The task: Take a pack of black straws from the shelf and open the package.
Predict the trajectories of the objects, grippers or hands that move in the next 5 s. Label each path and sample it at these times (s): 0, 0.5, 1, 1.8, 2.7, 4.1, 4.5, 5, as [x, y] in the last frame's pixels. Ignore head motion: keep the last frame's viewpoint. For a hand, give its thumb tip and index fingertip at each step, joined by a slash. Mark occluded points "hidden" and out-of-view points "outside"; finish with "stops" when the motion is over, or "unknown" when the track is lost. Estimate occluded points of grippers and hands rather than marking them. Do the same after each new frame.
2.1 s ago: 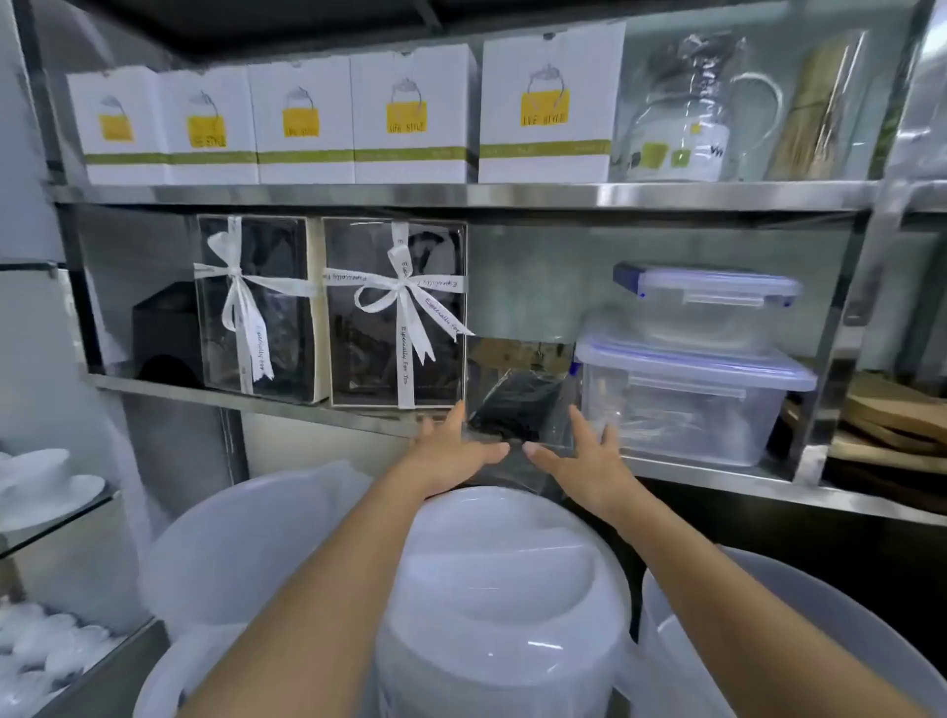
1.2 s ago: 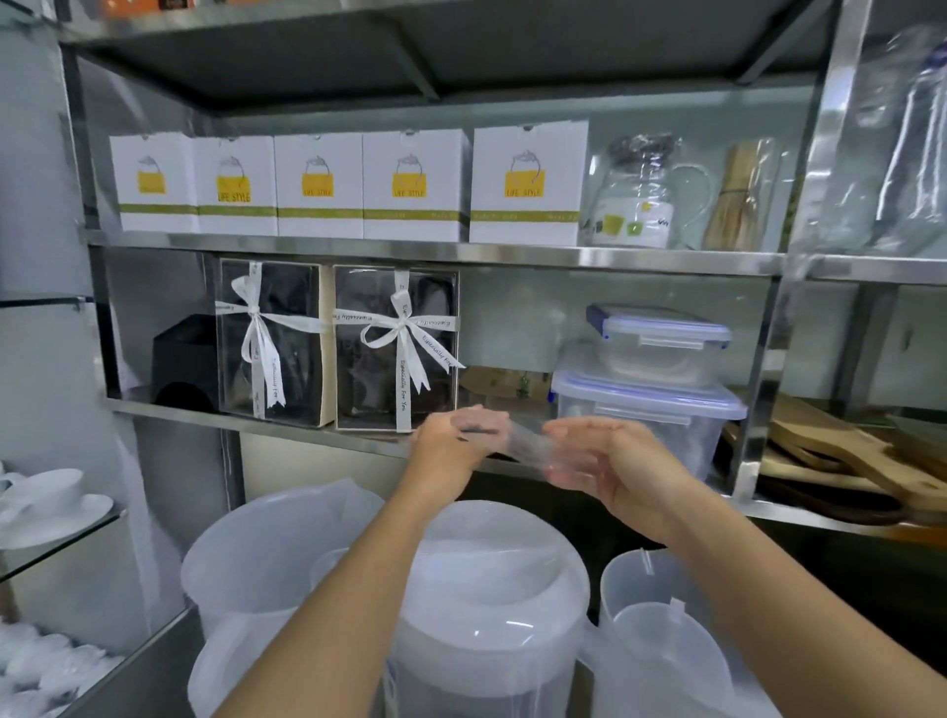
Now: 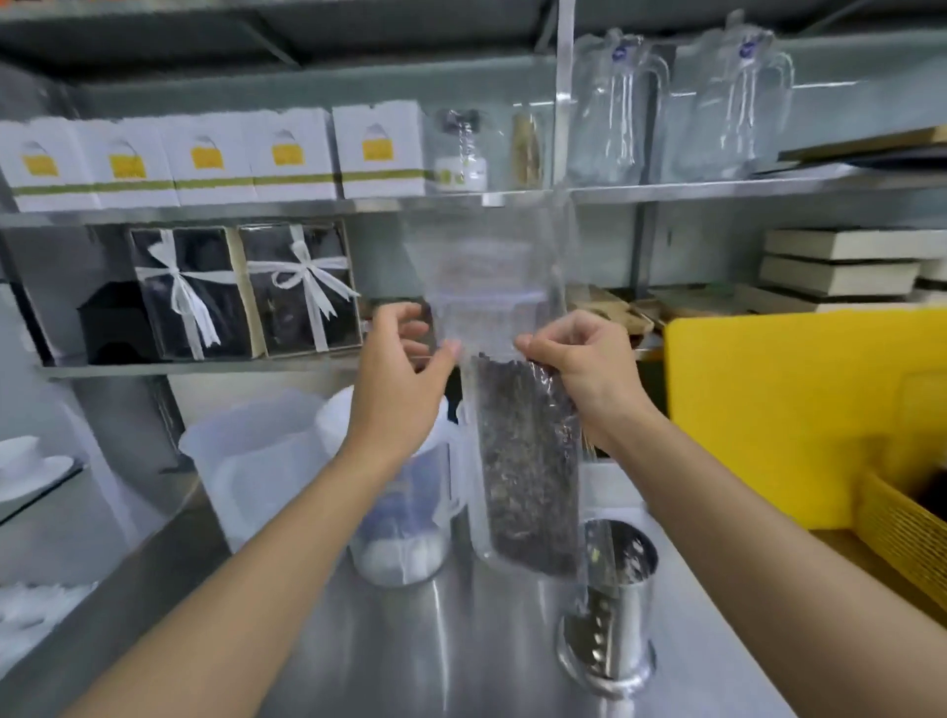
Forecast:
clear plastic package: [503, 388] [589, 521] [623, 540] [585, 515] [666, 440] [660, 445] [671, 444] [711, 445]
bundle of black straws: [525, 462] [612, 626] [683, 640] [654, 645] [711, 609] [677, 567] [670, 581] [713, 558]
left hand: [461, 336]/[429, 307] [632, 517]/[567, 386] [570, 468]/[576, 446] [543, 462]/[546, 438] [583, 371]/[466, 209] [563, 377]/[544, 366] [550, 387]/[537, 360] [496, 434]/[461, 401]
right hand: [510, 338]/[535, 344] [546, 441]/[605, 450] [662, 458]/[720, 442] [604, 566]/[601, 500] [739, 490]/[723, 472] [785, 492]/[792, 489] [808, 473]/[809, 485] [881, 480]/[880, 482]

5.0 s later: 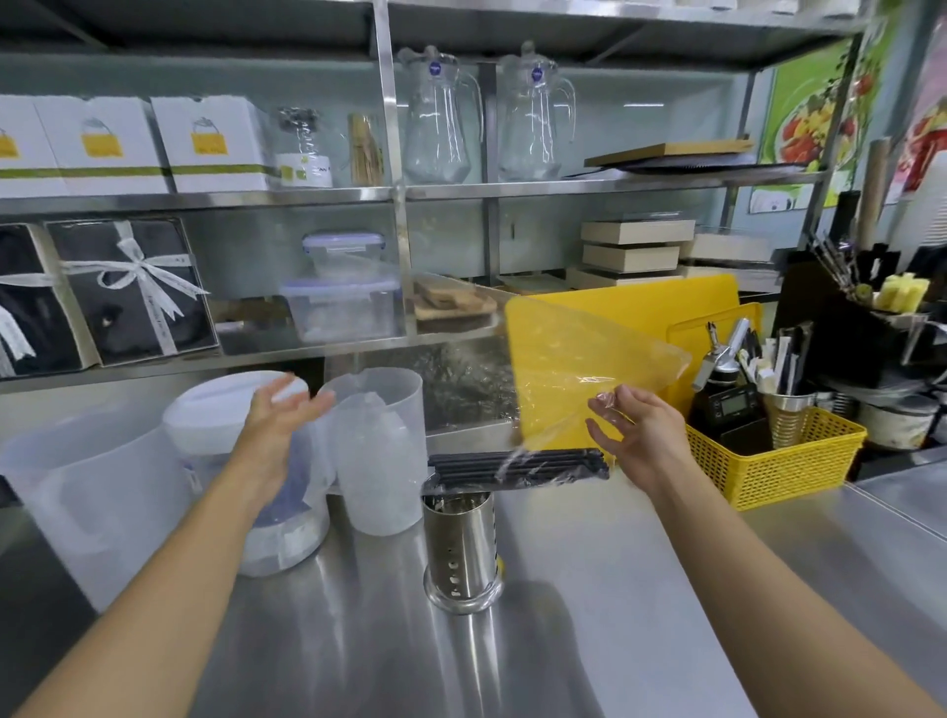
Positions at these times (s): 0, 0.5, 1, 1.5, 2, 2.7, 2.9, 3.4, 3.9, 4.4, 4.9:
clear plastic package: [511, 385] [535, 403] [577, 428] [572, 388] [594, 390] [546, 371] [520, 367] [418, 384] [409, 382] [394, 374] [404, 343]
bundle of black straws: [515, 469] [546, 480] [563, 498] [556, 474] [602, 474] [587, 452] [569, 444] [504, 434] [500, 442] [483, 442] [472, 468]
left hand: [332, 396]/[303, 374] [428, 390]/[363, 294] [537, 341]/[535, 345] [545, 300]/[541, 306] [509, 335]/[520, 328] [450, 354]/[457, 354] [426, 369]/[430, 368] [351, 449]/[359, 443] [351, 452]/[357, 444] [356, 406]/[362, 401] [340, 375]/[345, 372]
right hand: [613, 391]/[611, 392] [625, 393]/[624, 396] [649, 404]/[648, 410] [630, 447]/[623, 446] [656, 430]/[655, 433] [623, 396]/[623, 399] [595, 378]/[596, 381] [482, 347]/[489, 338] [523, 345]/[526, 328] [496, 312]/[516, 294] [504, 294]/[507, 299]

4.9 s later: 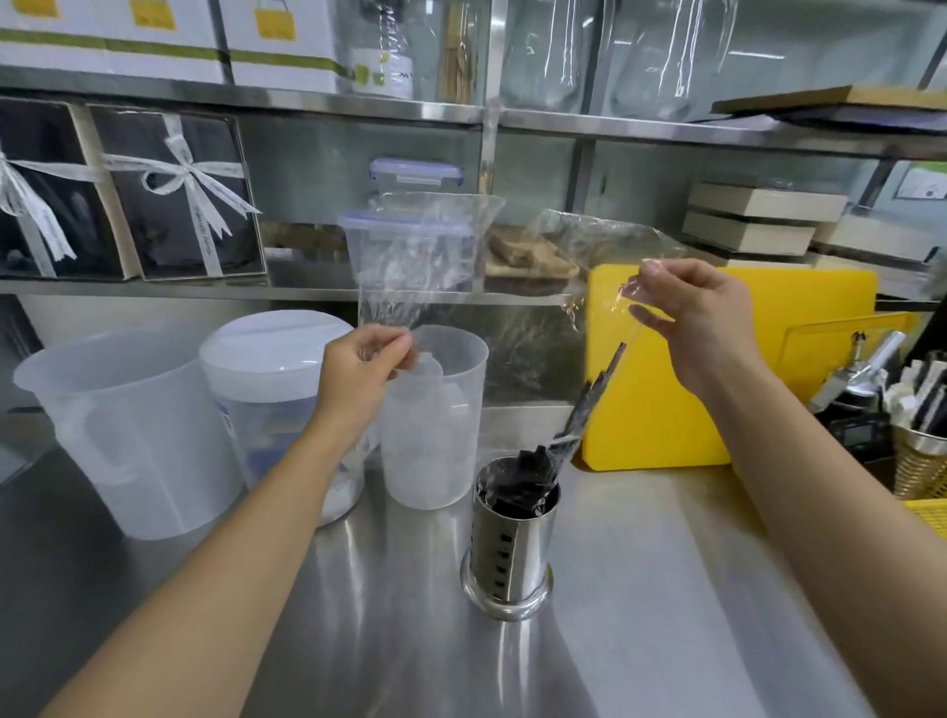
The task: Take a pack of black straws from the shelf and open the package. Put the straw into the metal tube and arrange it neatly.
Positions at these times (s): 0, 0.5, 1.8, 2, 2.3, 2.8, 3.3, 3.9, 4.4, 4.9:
clear plastic package: [511, 318] [504, 310] [671, 375] [725, 459] [797, 644] [780, 682] [751, 605] stops
bundle of black straws: [540, 466] [520, 486] [520, 486] [520, 486] [520, 486] [520, 486] [520, 486] [535, 484] [543, 477] [527, 472]
left hand: [405, 337]/[413, 336] [398, 325]/[404, 324] [577, 360]/[576, 355] [641, 452]/[636, 444] [689, 582]/[688, 571] [683, 643]/[677, 640] [674, 523]/[678, 519] [553, 517]/[517, 472] [563, 495]/[525, 459] [518, 450]/[509, 465]
right hand: [638, 264]/[643, 272] [627, 296]/[627, 300] [824, 357]/[843, 349] [842, 437]/[862, 429] [845, 542]/[849, 536] [838, 629]/[868, 645] [705, 529]/[707, 525] [544, 501]/[553, 472] [543, 490]/[532, 452] [518, 451]/[508, 459]

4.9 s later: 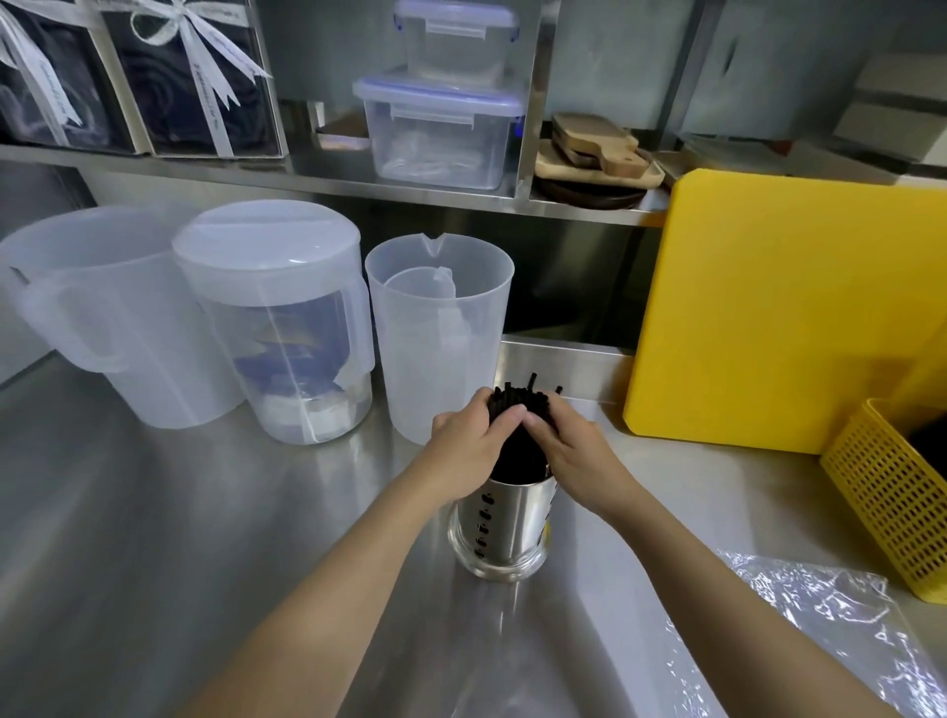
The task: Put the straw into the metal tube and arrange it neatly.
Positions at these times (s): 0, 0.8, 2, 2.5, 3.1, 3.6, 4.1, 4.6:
bundle of black straws: [519, 437] [512, 416] [529, 418] [524, 412] [524, 412] [524, 412] [524, 412] [545, 422]
pair of black straws: hidden hidden hidden [539, 384] [536, 369] [495, 283] [614, 307] [559, 379]
left hand: [521, 405]/[510, 420] [501, 399]/[486, 367] [515, 375]/[521, 340] [540, 348]/[549, 336] [559, 328]/[559, 308] [423, 190]/[425, 188] [488, 333]/[491, 334] [518, 354]/[511, 340]
right hand: [519, 406]/[506, 413] [538, 401]/[545, 390] [527, 384]/[517, 377] [537, 364]/[526, 358] [540, 331]/[527, 330] [585, 346]/[563, 307] [640, 274]/[631, 284] [542, 388]/[556, 399]

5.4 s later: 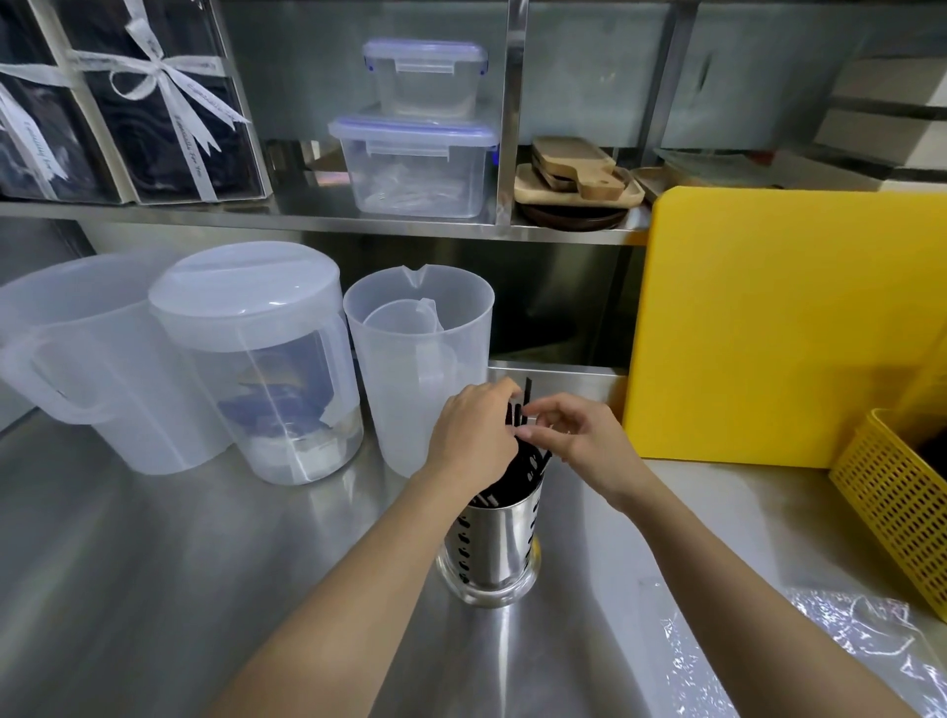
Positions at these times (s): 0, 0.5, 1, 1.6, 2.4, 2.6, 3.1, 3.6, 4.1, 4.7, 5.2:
bundle of black straws: [513, 471] [510, 470] [498, 464] [500, 466] [498, 463] [499, 464] [501, 468] [490, 467] stops
few black straws: hidden hidden hidden hidden hidden hidden hidden [519, 419] [495, 354] [548, 345] [537, 405]
left hand: [510, 419]/[519, 389] [515, 414]/[518, 382] [494, 423]/[504, 382] [502, 416]/[498, 394] [507, 418]/[507, 398] [509, 415]/[508, 408] [514, 414]/[511, 413] [527, 368]/[525, 364] [465, 281]/[469, 267] [451, 348]/[451, 349] [508, 438]/[505, 400]
right hand: [513, 428]/[516, 412] [515, 426]/[509, 419] [508, 431]/[507, 434] [509, 431]/[509, 433] [509, 432]/[508, 434] [510, 434]/[508, 436] [511, 431]/[507, 431] [511, 393]/[508, 394] [542, 355]/[524, 351] [564, 342]/[562, 326] [521, 378]/[528, 392]

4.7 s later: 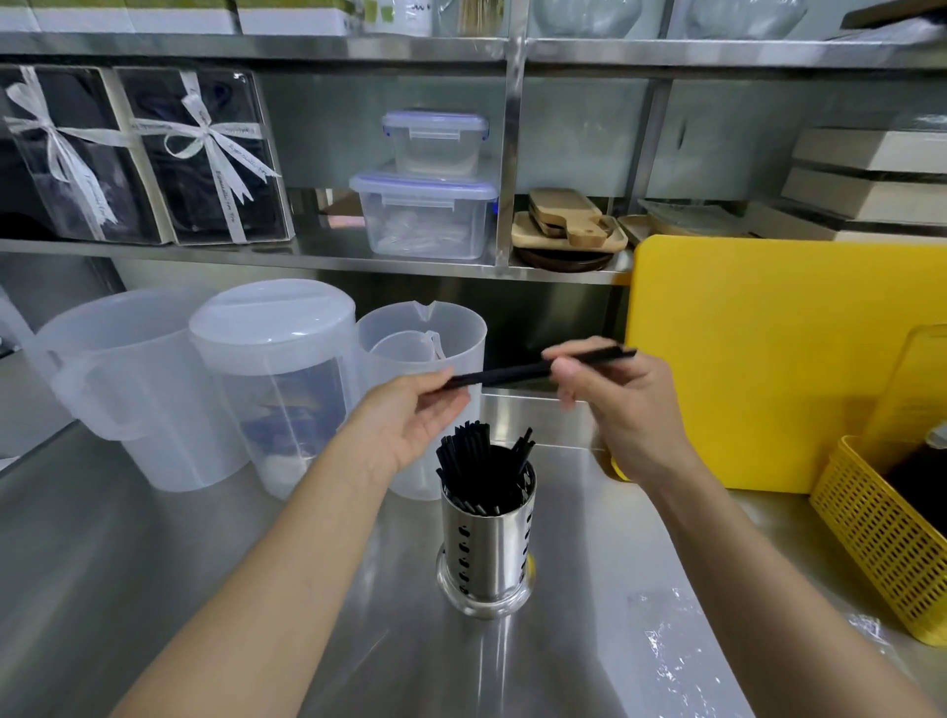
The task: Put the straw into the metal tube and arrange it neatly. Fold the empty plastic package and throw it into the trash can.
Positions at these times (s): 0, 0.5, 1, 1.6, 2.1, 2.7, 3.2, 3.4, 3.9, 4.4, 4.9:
clear plastic package: [718, 659] [718, 659] [718, 659] [718, 659] [718, 659] outside outside outside outside outside outside
bundle of black straws: [482, 468] [482, 468] [487, 476] [509, 493] stops
few black straws: [536, 370] [527, 423] hidden hidden hidden hidden hidden hidden hidden hidden hidden
left hand: [453, 373]/[453, 374] [502, 453]/[500, 419] [503, 486]/[503, 466] [577, 408]/[572, 391] [709, 696]/[672, 625] outside outside outside outside outside/[795, 709] outside
right hand: [546, 367]/[544, 353] [513, 399]/[520, 411] [492, 447]/[502, 460] [604, 428]/[608, 409] [759, 631]/[775, 581] outside outside outside outside outside outside

